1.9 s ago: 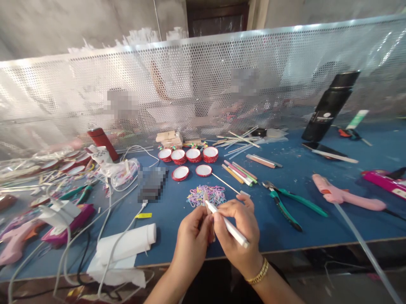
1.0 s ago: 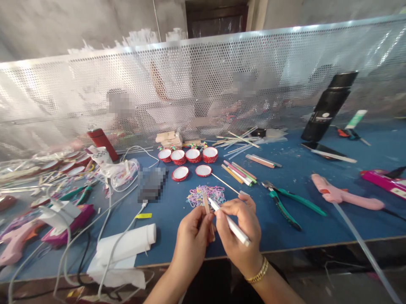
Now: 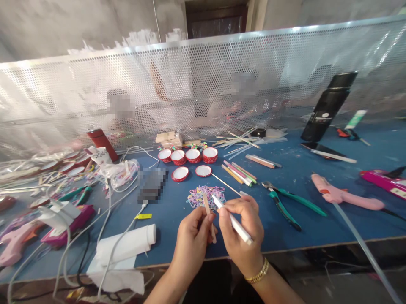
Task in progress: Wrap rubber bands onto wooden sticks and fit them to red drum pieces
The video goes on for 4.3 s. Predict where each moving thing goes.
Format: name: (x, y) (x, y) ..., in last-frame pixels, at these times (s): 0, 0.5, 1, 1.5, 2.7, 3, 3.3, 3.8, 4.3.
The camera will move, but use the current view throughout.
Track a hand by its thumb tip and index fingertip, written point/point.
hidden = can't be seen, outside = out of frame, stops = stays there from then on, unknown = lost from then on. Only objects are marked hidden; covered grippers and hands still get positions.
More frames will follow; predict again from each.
white marker pen: (232, 219) (231, 213) (232, 208) (234, 206) (233, 218) stops
left hand: (214, 213)/(214, 227) (210, 211)/(212, 224) (214, 214)/(216, 229) (216, 217)/(216, 233) stops
right hand: (223, 209)/(223, 213) (216, 208)/(215, 204) (213, 207)/(217, 203) (213, 205)/(220, 202) (226, 209)/(225, 216) stops

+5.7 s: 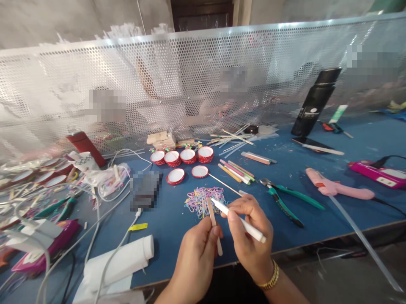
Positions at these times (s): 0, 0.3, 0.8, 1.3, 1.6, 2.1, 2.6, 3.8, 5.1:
flat wooden craft stick: (214, 225) (215, 225) (211, 225) (210, 223) (205, 220) (200, 220) (188, 217) (190, 218) (199, 216)
white marker pen: (239, 220) (238, 221) (236, 213) (243, 200) (248, 181) (245, 191) (246, 192) (229, 235) (235, 216)
translucent cap of the white marker: (243, 193) (243, 193) (243, 193) (243, 193) (243, 193) hidden hidden (202, 211) (220, 203)
left hand: (219, 224)/(220, 242) (218, 224)/(219, 242) (216, 222)/(217, 240) (216, 218)/(217, 237) (212, 215)/(214, 235) (204, 215)/(210, 220) (195, 213)/(198, 211) (200, 208)/(205, 207) (212, 210)/(213, 201)
right hand: (231, 212)/(230, 219) (229, 213)/(229, 219) (229, 210)/(225, 206) (248, 207)/(241, 192) (254, 190)/(254, 185) (252, 192)/(249, 193) (252, 193)/(248, 195) (239, 244)/(232, 246) (251, 224)/(240, 225)

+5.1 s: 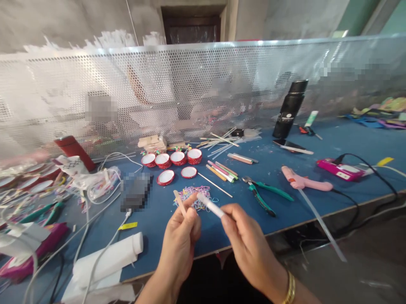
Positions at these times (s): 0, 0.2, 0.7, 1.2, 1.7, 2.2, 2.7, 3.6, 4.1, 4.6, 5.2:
flat wooden craft stick: (184, 211) (180, 206) (183, 206) (184, 206) (186, 205) (178, 208) (185, 218) (196, 213) (186, 208) (195, 215) (199, 218)
white marker pen: (215, 209) (221, 171) (214, 180) stops
peach-pink marker pen: (240, 159) (240, 159) (240, 159) (240, 159) (237, 156) (208, 196) (210, 236) (241, 210) (249, 178) (214, 206) (216, 216)
translucent cap of the white marker: (202, 198) (211, 164) (205, 174) stops
translucent cap of the peach marker: (231, 155) (231, 155) (231, 155) (231, 155) (231, 155) (198, 186) (206, 193) (223, 207) (234, 205) hidden hidden
left hand: (194, 204)/(198, 198) (189, 199)/(197, 194) (191, 202)/(196, 203) (190, 203)/(196, 205) (193, 203)/(198, 207) (189, 202)/(193, 197) (202, 212)/(206, 216) (209, 212)/(207, 206) (189, 205)/(196, 210) (204, 209)/(204, 221) (206, 214)/(205, 223)
right hand: (227, 215)/(220, 217) (230, 177)/(230, 182) (229, 166)/(231, 169) (246, 155)/(249, 151) (242, 160)/(245, 154) (226, 202)/(228, 208) (211, 231)/(210, 252) (225, 207)/(236, 221) (253, 192)/(250, 169) (224, 211)/(206, 203) (211, 213)/(210, 216)

